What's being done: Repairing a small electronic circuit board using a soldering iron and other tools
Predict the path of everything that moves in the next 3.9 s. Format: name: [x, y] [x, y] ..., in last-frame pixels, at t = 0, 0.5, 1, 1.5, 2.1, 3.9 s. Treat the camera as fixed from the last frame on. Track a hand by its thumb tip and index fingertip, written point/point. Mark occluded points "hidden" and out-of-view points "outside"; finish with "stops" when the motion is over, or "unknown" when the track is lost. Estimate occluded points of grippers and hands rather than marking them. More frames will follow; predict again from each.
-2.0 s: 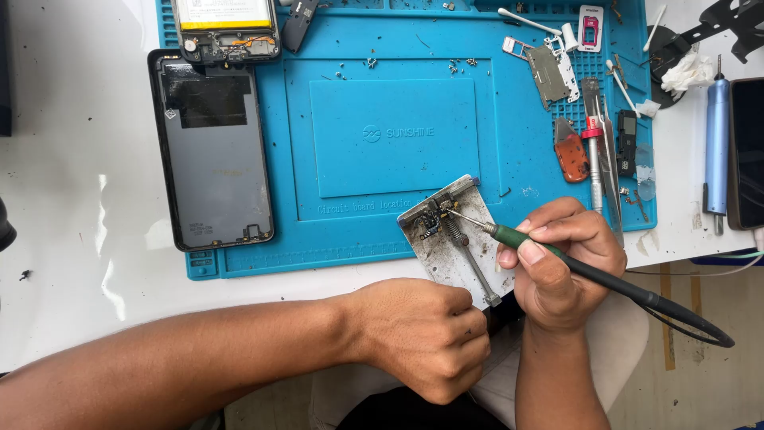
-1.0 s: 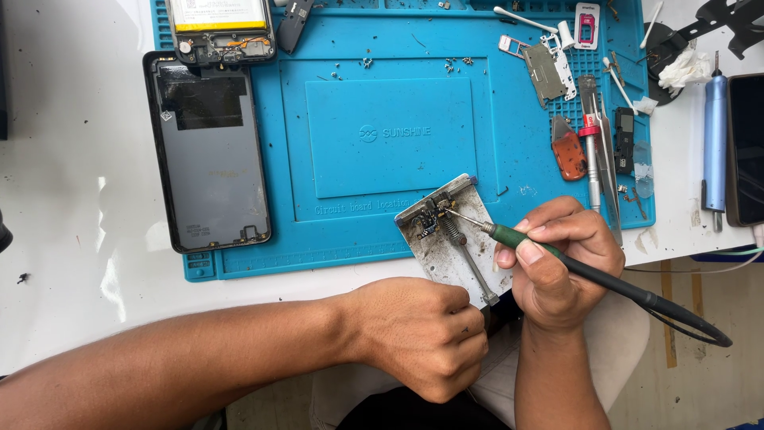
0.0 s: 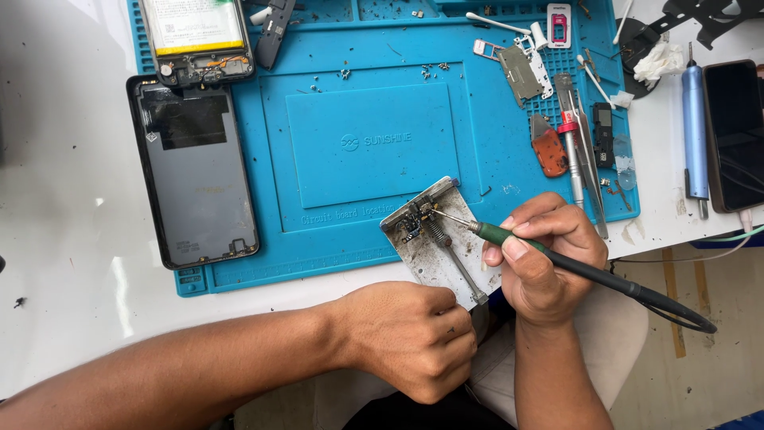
green and black soldering iron: [550, 256] [553, 256] [571, 260] [593, 268] [588, 260] [582, 260]
left hand: [471, 351]/[444, 358] [473, 349]/[443, 358] [492, 351]/[458, 354] [513, 358]/[508, 354] [519, 355]/[507, 358] outside
right hand: [511, 243]/[522, 236] [511, 240]/[522, 236] [525, 237]/[528, 237] [553, 245]/[558, 247] [553, 238]/[553, 236] [553, 242]/[552, 239]

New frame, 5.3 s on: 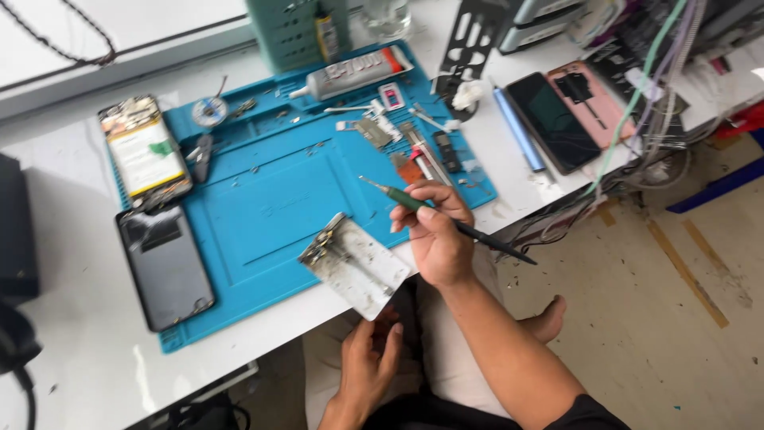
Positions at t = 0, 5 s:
left hand: [398, 328]/[392, 310] [330, 337]/[327, 335]
right hand: [422, 213]/[414, 199] [671, 222]/[672, 219]

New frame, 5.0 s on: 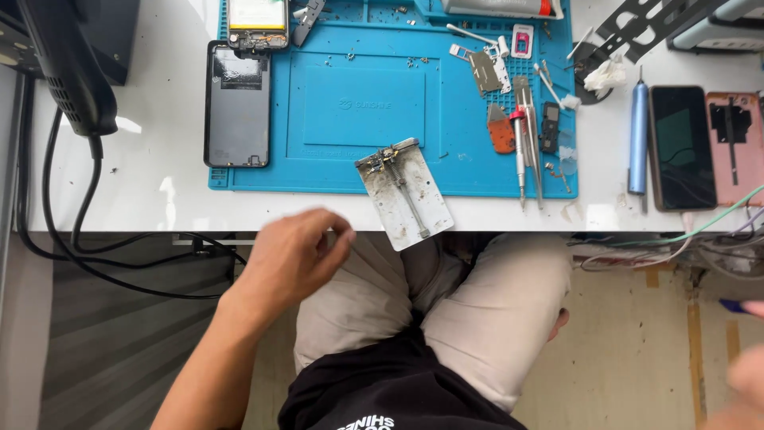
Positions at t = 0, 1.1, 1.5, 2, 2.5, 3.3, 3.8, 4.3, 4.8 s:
left hand: [350, 237]/[348, 235] [368, 173]/[360, 154] stops
right hand: [737, 299]/[739, 297] [396, 183]/[394, 177] [394, 176]/[396, 179] [391, 178]/[395, 186] [390, 177]/[392, 184] [385, 176]/[411, 194] [385, 181]/[410, 195] [398, 183]/[412, 194] [402, 178]/[407, 187]

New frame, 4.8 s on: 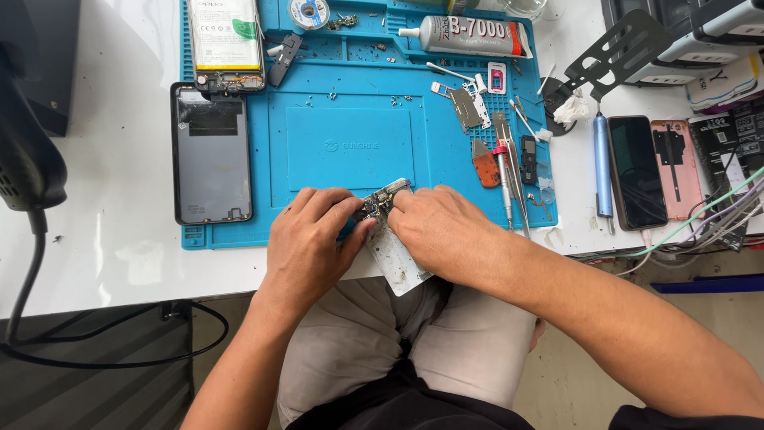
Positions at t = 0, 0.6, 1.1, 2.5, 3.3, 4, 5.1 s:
small black circuit board: [375, 205] [373, 204] [370, 206] [373, 206] [376, 209] [398, 240] [521, 334]
left hand: [367, 217]/[360, 202] [366, 217]/[358, 203] [364, 219]/[356, 205] [366, 219]/[360, 203] [367, 221]/[363, 207] [391, 251]/[386, 239] [530, 365]/[505, 337]
right hand: [405, 218]/[408, 224] [402, 215]/[408, 218] [395, 229]/[416, 236] [382, 211]/[392, 211] [388, 217]/[401, 212] [425, 258]/[431, 231] [527, 349]/[547, 311]

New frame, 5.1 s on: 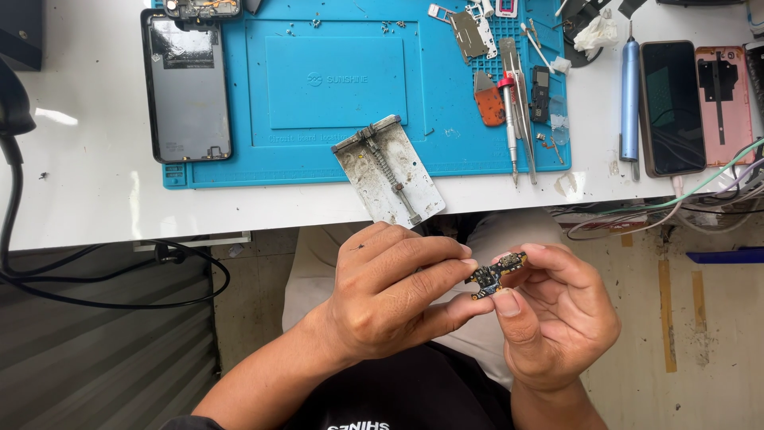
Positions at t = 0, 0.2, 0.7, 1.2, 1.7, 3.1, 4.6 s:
small black circuit board: [495, 272] [499, 275] [500, 274] [504, 276] [509, 276] [506, 282] [509, 285]
left hand: [494, 299]/[469, 269] [499, 305]/[474, 271] [497, 303]/[473, 273] [501, 305]/[476, 269] [485, 286]/[481, 279] [469, 289]/[478, 290] [464, 285]/[485, 284]
right hand: [506, 292]/[533, 253] [508, 293]/[535, 254] [509, 293]/[534, 254] [508, 294]/[536, 258] [506, 283]/[535, 261] [525, 288]/[531, 278] [532, 290]/[530, 279]

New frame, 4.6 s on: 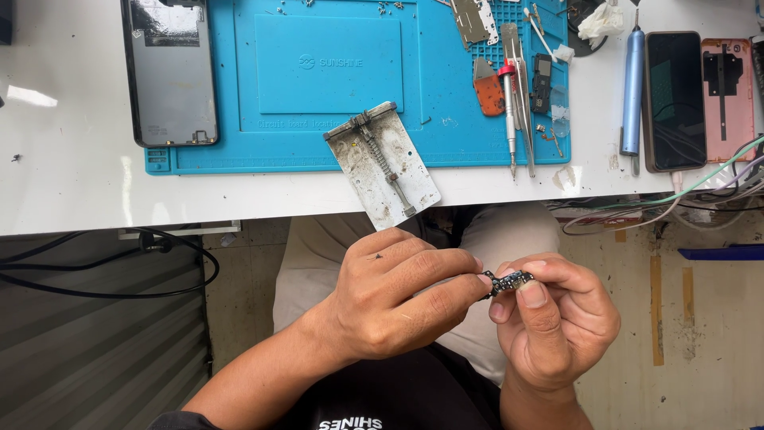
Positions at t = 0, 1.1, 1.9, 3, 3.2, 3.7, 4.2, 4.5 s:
small black circuit board: [507, 282] [512, 286] [510, 274] [462, 261] [442, 256] [303, 141] [295, 138] [297, 137]
metal spring-clamp board holder: [382, 165] [382, 165] [382, 165] [382, 165] [382, 165] [377, 166] [393, 178] [536, 168]
left hand: [462, 283]/[483, 282] [475, 294]/[493, 294] [491, 278]/[497, 267] [460, 274]/[453, 250] [437, 265]/[437, 244] [305, 150]/[291, 132] [296, 148]/[285, 126] [298, 148]/[288, 124]
right hand: [531, 287]/[529, 276] [530, 286]/[529, 275] [526, 277]/[527, 270] [478, 258]/[475, 253] [463, 255]/[454, 249] [388, 214]/[402, 200] [406, 199]/[416, 205] [549, 191]/[550, 203]

